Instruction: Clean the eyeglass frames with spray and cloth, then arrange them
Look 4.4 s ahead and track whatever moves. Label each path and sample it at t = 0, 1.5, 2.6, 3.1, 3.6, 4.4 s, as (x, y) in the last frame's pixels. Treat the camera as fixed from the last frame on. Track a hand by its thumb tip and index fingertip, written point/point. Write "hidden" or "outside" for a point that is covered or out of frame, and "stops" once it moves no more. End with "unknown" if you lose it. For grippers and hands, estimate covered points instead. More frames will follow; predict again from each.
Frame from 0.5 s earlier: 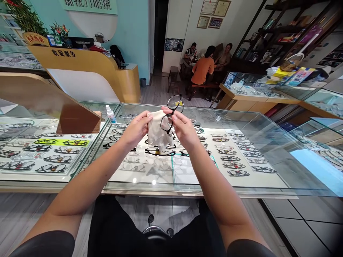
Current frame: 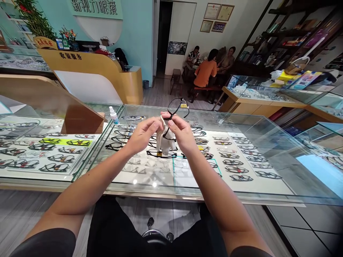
black round eyeglasses: (173, 119) (169, 120) (167, 120) (170, 121) (165, 130) (164, 131)
beige cleaning cloth: (162, 138) (162, 136) (161, 139) (155, 134) stops
left hand: (163, 123)/(160, 131) (172, 141)/(167, 140) (165, 125)/(162, 135) (156, 114)/(161, 123) (157, 116)/(156, 126) (160, 120)/(157, 127)
right hand: (167, 121)/(160, 119) (169, 122)/(159, 128) (166, 122)/(157, 129) (172, 119)/(165, 125) (163, 128)/(161, 135) (163, 128)/(162, 137)

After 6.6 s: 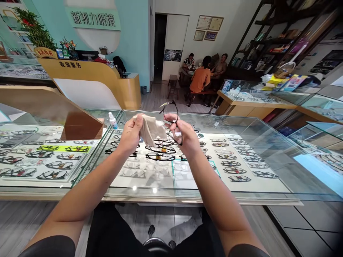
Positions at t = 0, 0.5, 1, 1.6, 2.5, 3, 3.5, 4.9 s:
black round eyeglasses: (173, 123) (179, 119) (178, 120) (177, 120) (175, 121) (174, 122) (173, 122) (163, 136)
beige cleaning cloth: (151, 130) (170, 169) (171, 177) (172, 172) (169, 177) (167, 176) (170, 177) (167, 176)
left hand: (143, 115)/(147, 125) (179, 159)/(174, 160) (178, 178)/(170, 175) (180, 174)/(176, 168) (173, 178)/(165, 176) (169, 172)/(162, 171) (168, 174)/(161, 175) (163, 144)/(156, 129)
right hand: (174, 121)/(170, 132) (181, 116)/(177, 127) (180, 116)/(176, 127) (179, 118)/(175, 127) (177, 118)/(172, 128) (175, 119)/(172, 129) (175, 120)/(170, 130) (168, 140)/(169, 148)

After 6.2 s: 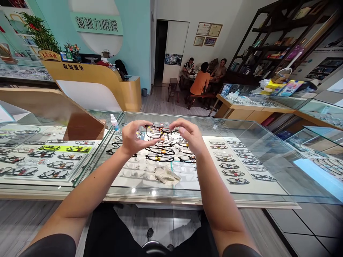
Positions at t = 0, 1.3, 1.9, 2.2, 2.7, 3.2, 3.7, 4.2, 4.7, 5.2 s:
black round eyeglasses: (163, 132) (167, 71) (168, 76) (169, 75) (171, 72) (168, 73) (167, 74) (171, 72) (166, 70) (164, 70)
left hand: (160, 139)/(149, 124) (161, 88)/(127, 64) (162, 93)/(134, 72) (161, 91)/(136, 77) (160, 81)/(137, 72) (161, 80)/(138, 70) (161, 80)/(138, 71) (158, 81)/(140, 72) (164, 87)/(135, 57) (163, 84)/(130, 55)
right hand: (176, 129)/(170, 129) (180, 87)/(199, 67) (182, 87)/(195, 63) (182, 85)/(197, 57) (187, 84)/(202, 58) (185, 85)/(192, 66) (183, 86)/(188, 71) (185, 83)/(199, 61) (178, 83)/(188, 50) (189, 80)/(195, 48)

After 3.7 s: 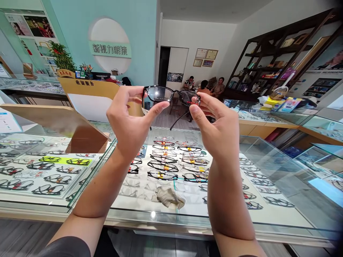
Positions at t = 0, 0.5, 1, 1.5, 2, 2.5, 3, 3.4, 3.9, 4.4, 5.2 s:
black round eyeglasses: (174, 96) (177, 94) (173, 92) (171, 93) (175, 97) (176, 98) (177, 98) (177, 98) (179, 100) (175, 100) (176, 99)
left hand: (169, 102)/(147, 93) (166, 102)/(148, 93) (170, 106)/(144, 81) (170, 104)/(141, 79) (172, 107)/(144, 82) (173, 108)/(144, 83) (171, 112)/(144, 84) (170, 115)/(145, 86) (173, 116)/(143, 88) (168, 115)/(143, 85) (168, 114)/(147, 84)
right hand: (189, 107)/(192, 93) (192, 105)/(204, 86) (184, 104)/(193, 77) (195, 102)/(199, 76) (216, 97)/(202, 81) (212, 95)/(197, 88) (216, 94)/(204, 91) (215, 94)/(205, 92) (214, 96)/(201, 90) (219, 100)/(202, 88) (210, 95)/(194, 91)

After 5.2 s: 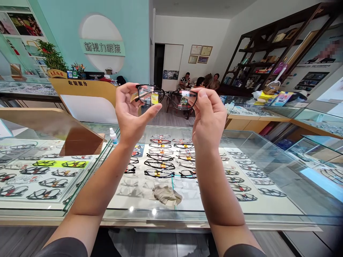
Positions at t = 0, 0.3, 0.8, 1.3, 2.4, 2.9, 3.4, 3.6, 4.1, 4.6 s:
black round eyeglasses: (167, 97) (161, 97) (162, 116) (164, 107) (134, 137) (133, 140) stops
dark blue eyeglasses: hidden hidden hidden hidden hidden (132, 142) (132, 142) (132, 142) (134, 138) (145, 118)
left hand: (159, 112)/(138, 83) (155, 108)/(138, 83) (160, 122)/(153, 96) (159, 108)/(149, 94) (131, 136)/(132, 135) (131, 144)/(131, 142) (133, 141)/(132, 138) (133, 138)/(130, 135) (133, 138)/(132, 136) (141, 120)/(141, 121)
right hand: (200, 92)/(185, 88) (190, 92)/(179, 95) (163, 111)/(165, 118) (165, 106)/(165, 113) (161, 112)/(168, 121) (162, 114)/(169, 121) (162, 115)/(167, 121) (160, 117)/(168, 122) (165, 121)/(173, 125) (166, 122)/(171, 127)

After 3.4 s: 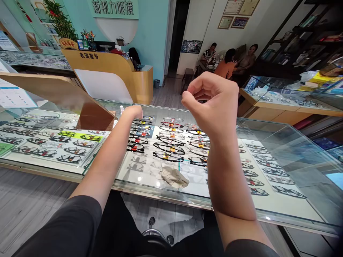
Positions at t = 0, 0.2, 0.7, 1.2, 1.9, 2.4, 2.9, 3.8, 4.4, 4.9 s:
dark blue eyeglasses: (142, 123) (142, 123) (144, 118) (157, 96) (195, 65) (187, 61) (183, 67) (192, 75) (169, 53) (188, 61)
left hand: (143, 122)/(142, 118) (143, 118)/(141, 115) (143, 119)/(142, 116) (153, 98)/(152, 100) (193, 82)/(177, 83) (183, 73)/(174, 77) (184, 83)/(172, 86) (195, 89)/(181, 89) (177, 65)/(166, 71) (188, 75)/(179, 81)
right hand: (180, 91)/(185, 100) (178, 94)/(186, 101) (182, 100)/(193, 105) (184, 100)/(190, 107) (183, 85)/(195, 93) (201, 74)/(205, 83) (208, 70)/(226, 49) (195, 89)/(204, 49) (192, 93)/(196, 84) (166, 92)/(166, 79)

